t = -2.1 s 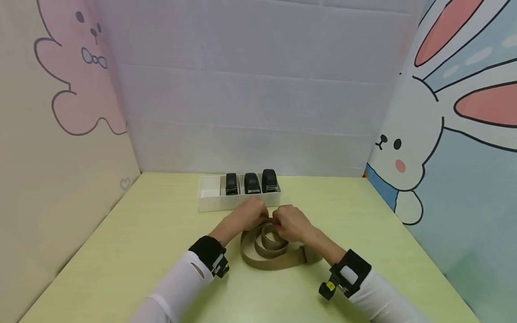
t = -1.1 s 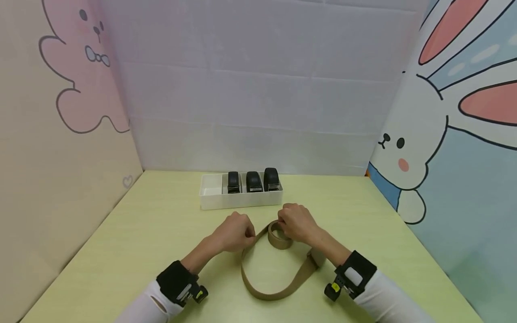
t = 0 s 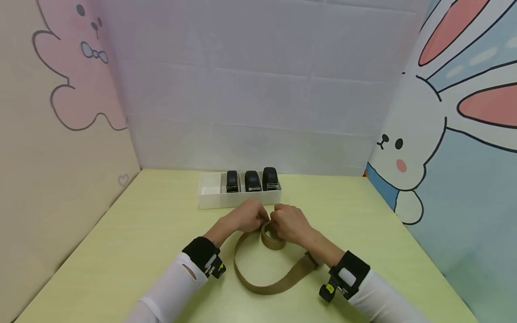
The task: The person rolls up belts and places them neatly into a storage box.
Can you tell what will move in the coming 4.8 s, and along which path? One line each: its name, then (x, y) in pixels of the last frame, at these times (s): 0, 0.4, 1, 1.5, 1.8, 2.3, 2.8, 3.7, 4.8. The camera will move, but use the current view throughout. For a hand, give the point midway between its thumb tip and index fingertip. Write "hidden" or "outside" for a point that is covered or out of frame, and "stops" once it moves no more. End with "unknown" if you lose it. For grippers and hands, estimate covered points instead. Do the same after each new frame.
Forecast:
tan canvas belt: (272, 242) (271, 244) (260, 246) (258, 248) (257, 251) (262, 254) (264, 255) (267, 255) (268, 260)
left hand: (265, 222) (265, 228) (253, 228) (251, 229) (250, 232) (254, 238) (254, 240) (262, 241) (262, 223)
right hand: (275, 225) (270, 228) (292, 271) (294, 263) (291, 245) (263, 224) (275, 228) (263, 230) (267, 242)

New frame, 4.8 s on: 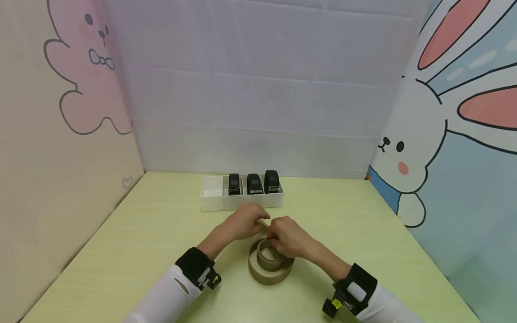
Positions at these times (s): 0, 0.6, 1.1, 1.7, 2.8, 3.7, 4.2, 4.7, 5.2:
tan canvas belt: (270, 261) (276, 248) (285, 241) (285, 241) (279, 246) (263, 236) (265, 238) (260, 246) (256, 248)
left hand: (264, 225) (252, 229) (242, 242) (252, 258) (271, 231) (259, 231) (258, 232) (260, 234) (263, 234)
right hand: (268, 244) (282, 234) (289, 227) (288, 227) (279, 229) (256, 265) (261, 269) (270, 253) (263, 255)

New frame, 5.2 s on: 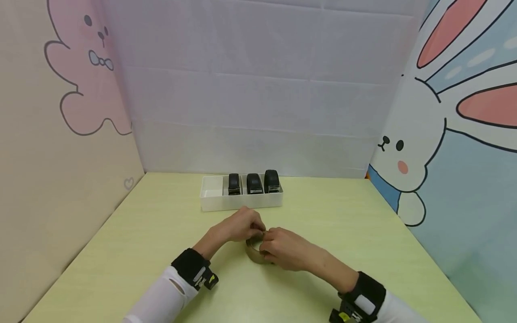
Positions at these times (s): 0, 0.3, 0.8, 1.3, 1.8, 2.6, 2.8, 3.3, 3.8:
tan canvas belt: (256, 249) (256, 249) (271, 222) (267, 209) (250, 203) (213, 174) (210, 176) (211, 181) hidden
left hand: (263, 234) (264, 234) (254, 211) (265, 214) (248, 207) (209, 177) (207, 178) (211, 185) unknown
right hand: (263, 255) (264, 257) (271, 220) (269, 203) (252, 202) (216, 172) (213, 172) (213, 181) unknown

